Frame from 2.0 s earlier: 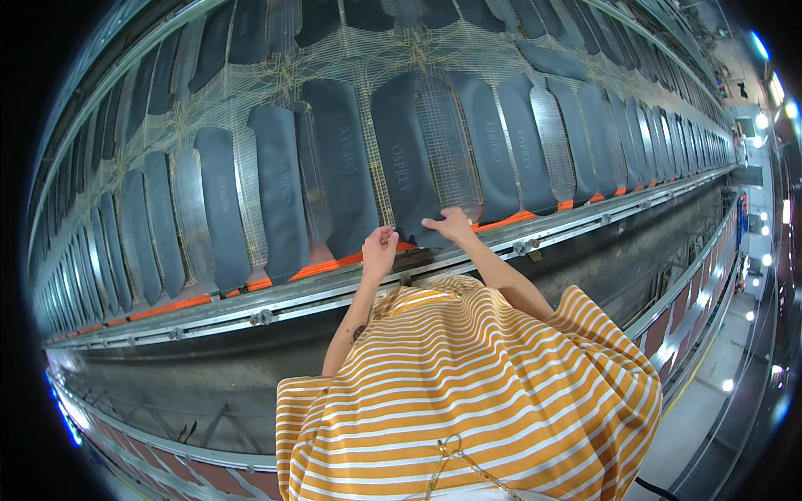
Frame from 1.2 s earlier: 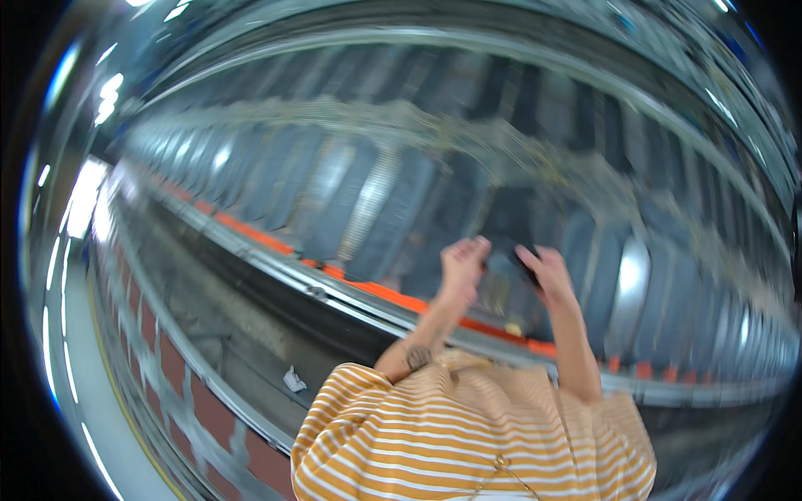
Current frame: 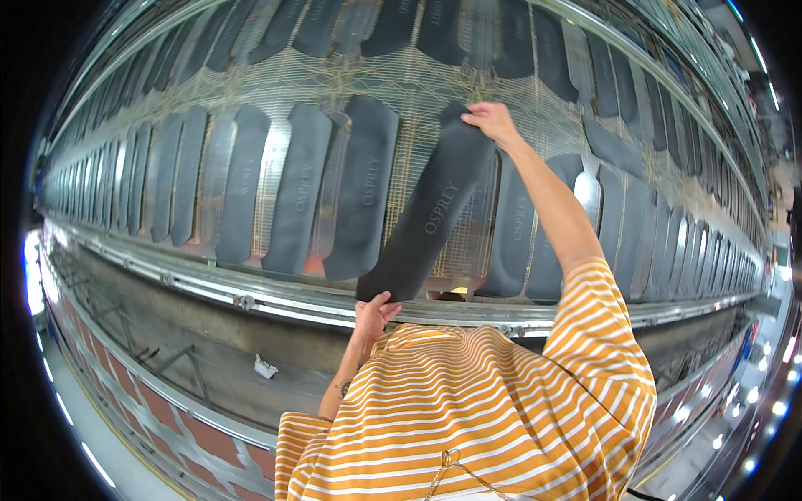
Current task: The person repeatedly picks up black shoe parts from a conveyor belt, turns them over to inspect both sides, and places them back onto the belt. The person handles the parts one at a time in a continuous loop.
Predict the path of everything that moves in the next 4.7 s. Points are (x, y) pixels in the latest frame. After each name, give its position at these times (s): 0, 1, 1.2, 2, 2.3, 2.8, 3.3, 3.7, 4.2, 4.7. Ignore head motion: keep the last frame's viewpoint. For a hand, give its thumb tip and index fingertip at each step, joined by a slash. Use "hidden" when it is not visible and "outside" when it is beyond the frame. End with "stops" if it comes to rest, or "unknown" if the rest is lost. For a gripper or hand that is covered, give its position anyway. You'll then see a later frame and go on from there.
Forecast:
black OSPREY shoe part: (511, 225) (511, 225) (511, 225) (519, 220) (539, 214) (617, 273) (516, 215) (509, 214) stops
black OSPREY shoe part: (546, 250) (546, 250) (546, 250) (546, 250) (546, 250) (546, 250) (546, 250) (546, 250) (586, 242) (589, 244)
left hand: (387, 293)/(388, 289) (453, 290)/(451, 280) (463, 289)/(462, 281) (489, 277)/(480, 279) (521, 242)/(520, 243) (576, 340)/(568, 343) (486, 296)/(484, 290) (468, 288)/(460, 282) (522, 305)/(520, 298) (521, 276)/(520, 280)
right hand: (468, 116)/(471, 109) (514, 279)/(522, 276) (501, 282)/(512, 281) (512, 272)/(513, 280) (548, 236)/(544, 245) (630, 223)/(591, 220) (526, 141)/(524, 134) (548, 184)/(548, 176) (540, 287)/(547, 282) (544, 285)/(541, 289)

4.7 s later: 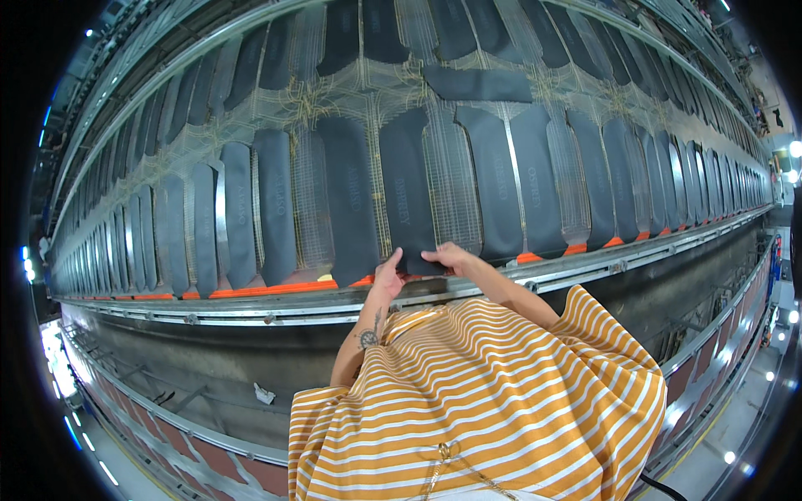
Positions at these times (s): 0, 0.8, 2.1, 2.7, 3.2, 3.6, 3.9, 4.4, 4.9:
black OSPREY shoe part: (409, 188) (439, 237) (408, 179) stops
black OSPREY shoe part: (494, 182) (494, 182) (494, 182) (502, 182) (513, 177) (510, 180) (558, 163) (592, 161) (513, 157)
left hand: (398, 249)/(404, 254) (352, 173)/(378, 173) (414, 268)/(414, 268) (478, 270)/(475, 261) (463, 244)/(457, 262) (461, 227)/(469, 235) (487, 183)/(490, 179) (523, 247)/(511, 232) (489, 255)/(482, 255)
right hand: (421, 251)/(425, 257) (500, 280)/(508, 274) (490, 178)/(497, 175) (508, 241)/(514, 249) (501, 236)/(506, 244) (493, 233)/(497, 246) (527, 175)/(525, 193) (567, 107)/(536, 113) (474, 104)/(473, 104)

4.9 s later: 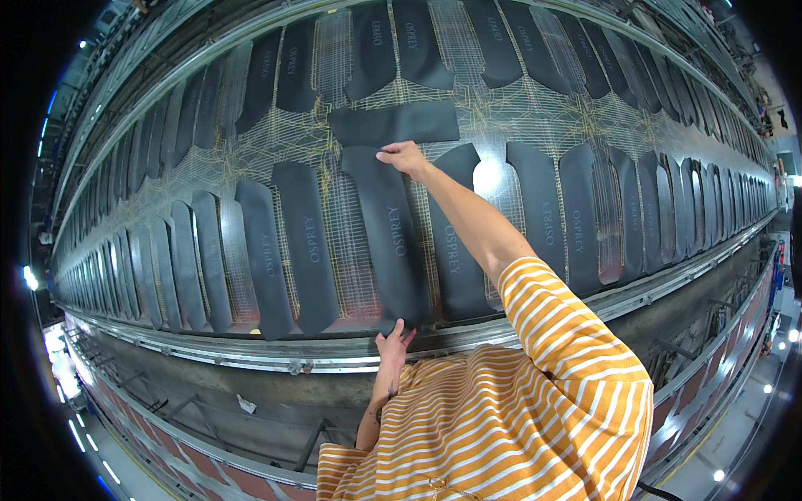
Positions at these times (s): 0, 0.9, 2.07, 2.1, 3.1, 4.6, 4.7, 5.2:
black OSPREY shoe part: (456, 244) (453, 233) (504, 348) (500, 343) (446, 223) (452, 236) stops
left hand: (401, 321)/(398, 319) (448, 324)/(445, 320) (385, 293)/(447, 263) (384, 277)/(435, 252) (449, 313)/(445, 309) (549, 415)/(548, 413) (554, 415)/(554, 412) (573, 408)/(577, 405)
right hand: (381, 154)/(384, 151) (476, 303)/(487, 297) (545, 384)/(545, 376) (552, 382)/(554, 374) (429, 129)/(431, 117) (565, 444)/(565, 437) (573, 447)/(573, 441) (582, 431)/(580, 428)

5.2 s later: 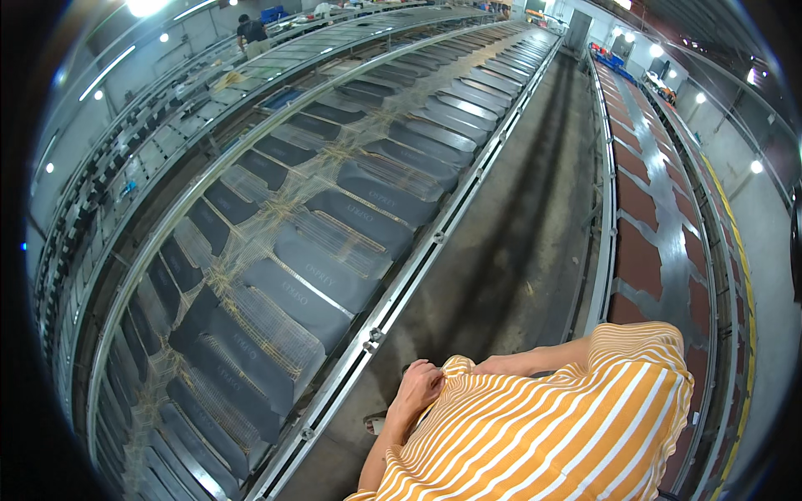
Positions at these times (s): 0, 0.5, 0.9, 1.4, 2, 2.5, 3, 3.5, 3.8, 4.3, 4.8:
black OSPREY shoe part: (294, 301) (294, 301) (294, 301) (294, 301) (294, 301) (289, 307) (287, 305) (296, 317) (305, 313) (286, 297) (300, 288)
left hand: (444, 381)/(445, 375) (462, 369)/(462, 362) (448, 363)/(452, 357) (419, 351)/(421, 349) (338, 351)/(326, 346) (330, 325)/(330, 338) (340, 314)/(347, 322) (320, 344)/(329, 339) (335, 342)/(338, 343) (274, 285)/(268, 288) (317, 327)/(313, 333)
right hand: (480, 387)/(478, 386) (490, 369)/(495, 365) (485, 372)/(490, 370) (458, 353)/(466, 351) (364, 313)/(365, 311) (339, 329)/(343, 327) (332, 317)/(336, 321) (335, 329)/(336, 338) (341, 324)/(347, 330) (277, 263)/(281, 273) (267, 221)/(261, 243)

